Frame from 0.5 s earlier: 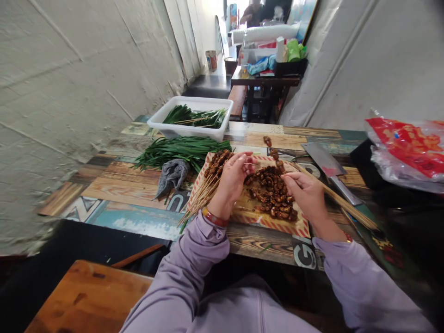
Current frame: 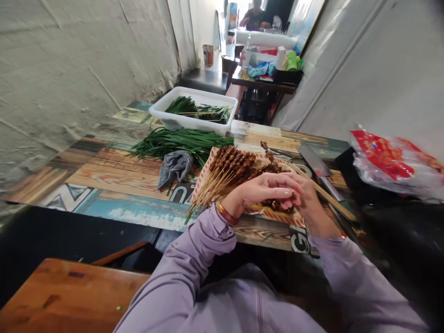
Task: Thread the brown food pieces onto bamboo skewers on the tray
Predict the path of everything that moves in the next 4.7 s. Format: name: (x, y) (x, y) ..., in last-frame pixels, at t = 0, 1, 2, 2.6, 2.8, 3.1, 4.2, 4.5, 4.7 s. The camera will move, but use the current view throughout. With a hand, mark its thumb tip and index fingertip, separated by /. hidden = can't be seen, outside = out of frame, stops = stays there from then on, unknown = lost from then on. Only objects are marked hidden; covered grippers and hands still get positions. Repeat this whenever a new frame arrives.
bamboo skewer loaded with brown food: (273, 164) (238, 173) (237, 172) (273, 197) (291, 199) (275, 186) (232, 169) (233, 169) (249, 182)
left hand: (293, 196)/(303, 197) (219, 252)/(234, 240) (234, 196)/(241, 183) (241, 199)/(247, 194) (236, 197)/(241, 191) (228, 196)/(235, 189) (182, 204)/(189, 196) (183, 203)/(189, 193) (185, 194)/(187, 180)
right hand: (279, 185)/(275, 181) (235, 184)/(232, 180) (237, 190)/(233, 190) (271, 202)/(264, 197) (284, 198)/(277, 194) (281, 191)/(270, 189) (240, 174)/(235, 168) (232, 177)/(226, 171) (257, 184)/(251, 174)

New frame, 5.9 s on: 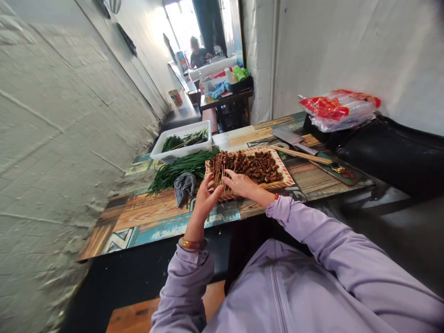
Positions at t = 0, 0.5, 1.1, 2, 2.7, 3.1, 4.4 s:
left hand: (223, 186)/(214, 173) (222, 186)/(216, 176) (228, 190)/(220, 178) (215, 187)/(215, 170) (217, 183)/(214, 176) (219, 183)/(213, 172) (232, 177)/(228, 165)
right hand: (224, 180)/(223, 172) (226, 185)/(223, 177) (235, 186)/(228, 176) (235, 185)/(232, 173) (235, 181)/(232, 171) (237, 179)/(236, 170) unknown

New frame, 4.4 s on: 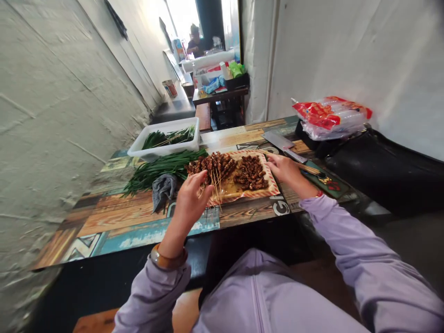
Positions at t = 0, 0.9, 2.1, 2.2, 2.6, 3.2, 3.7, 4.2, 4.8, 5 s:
bundle of bare bamboo skewers: hidden (279, 152) (262, 150) (260, 149) (254, 151) (257, 147) (267, 145) (278, 133) (273, 143) (272, 137)
single bamboo skewer: hidden hidden hidden hidden hidden hidden (219, 148) (213, 138) (238, 146) (249, 146)
left hand: (211, 186)/(209, 172) (266, 181)/(269, 175) (234, 145)/(231, 144) (232, 148)/(231, 150) (234, 152)/(234, 153) (225, 150)/(225, 153) (197, 150)/(198, 152) (182, 153)/(184, 155) (213, 149)/(215, 153) (226, 151)/(228, 154)

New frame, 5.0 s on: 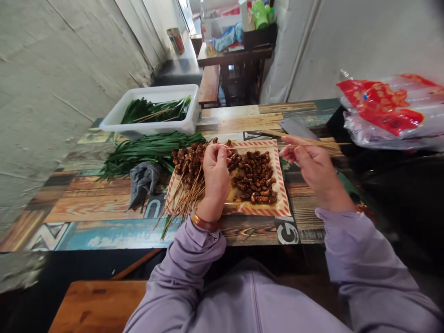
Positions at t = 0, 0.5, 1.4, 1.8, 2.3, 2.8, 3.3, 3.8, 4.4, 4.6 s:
single bamboo skewer: (260, 145) (321, 139) (316, 140) (317, 139) (311, 154) (287, 153) (278, 154) (279, 154) (265, 165) (264, 166)
brown food piece: hidden hidden hidden hidden (249, 155) (252, 158) (254, 161) (256, 164) (253, 157) (253, 156)
left hand: (225, 148)/(227, 152) (236, 158)/(242, 155) (243, 165)/(244, 167) (246, 163)/(245, 164) (251, 157)/(247, 157) (246, 165)/(248, 162) (272, 183)/(271, 183) (260, 162)/(255, 161) (256, 162)/(255, 152) (255, 160)/(254, 150)
right hand: (294, 150)/(283, 141) (338, 126)/(321, 136) (332, 128)/(313, 138) (331, 129)/(314, 138) (311, 145)/(296, 150) (285, 153)/(278, 149) (279, 157)/(272, 155) (283, 155)/(275, 154) (268, 173)/(259, 161) (267, 174)/(257, 164)

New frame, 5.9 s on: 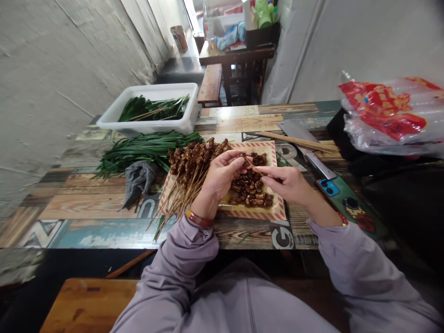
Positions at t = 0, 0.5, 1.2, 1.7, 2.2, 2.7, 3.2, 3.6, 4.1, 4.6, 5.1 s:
left hand: (247, 160)/(246, 155) (246, 160)/(248, 153) (246, 158)/(249, 152) (241, 156)/(241, 154) (237, 154)/(234, 156) (240, 155)/(237, 158) (240, 155)/(237, 158) (241, 155)/(238, 158) (243, 159)/(238, 156) (246, 161)/(240, 157) (248, 160)/(242, 156)

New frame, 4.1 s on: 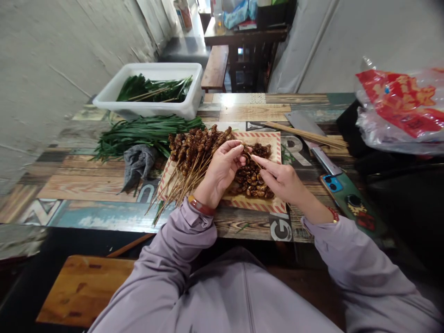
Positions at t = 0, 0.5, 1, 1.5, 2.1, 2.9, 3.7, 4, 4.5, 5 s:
left hand: (246, 148)/(241, 145) (250, 150)/(243, 146) (252, 149)/(246, 145) (252, 149)/(253, 147) (254, 150)/(255, 148) (249, 147)/(250, 143) (252, 150)/(254, 145) (248, 147)/(251, 144) (249, 148)/(249, 148) (251, 149)/(250, 150)
right hand: (261, 173)/(249, 156) (262, 170)/(250, 156) (263, 169)/(254, 164) (263, 170)/(254, 166) (263, 168)/(255, 166) (261, 171)/(250, 159) (262, 168)/(254, 165) (262, 168)/(254, 166) (261, 168)/(254, 167) (259, 167)/(257, 169)

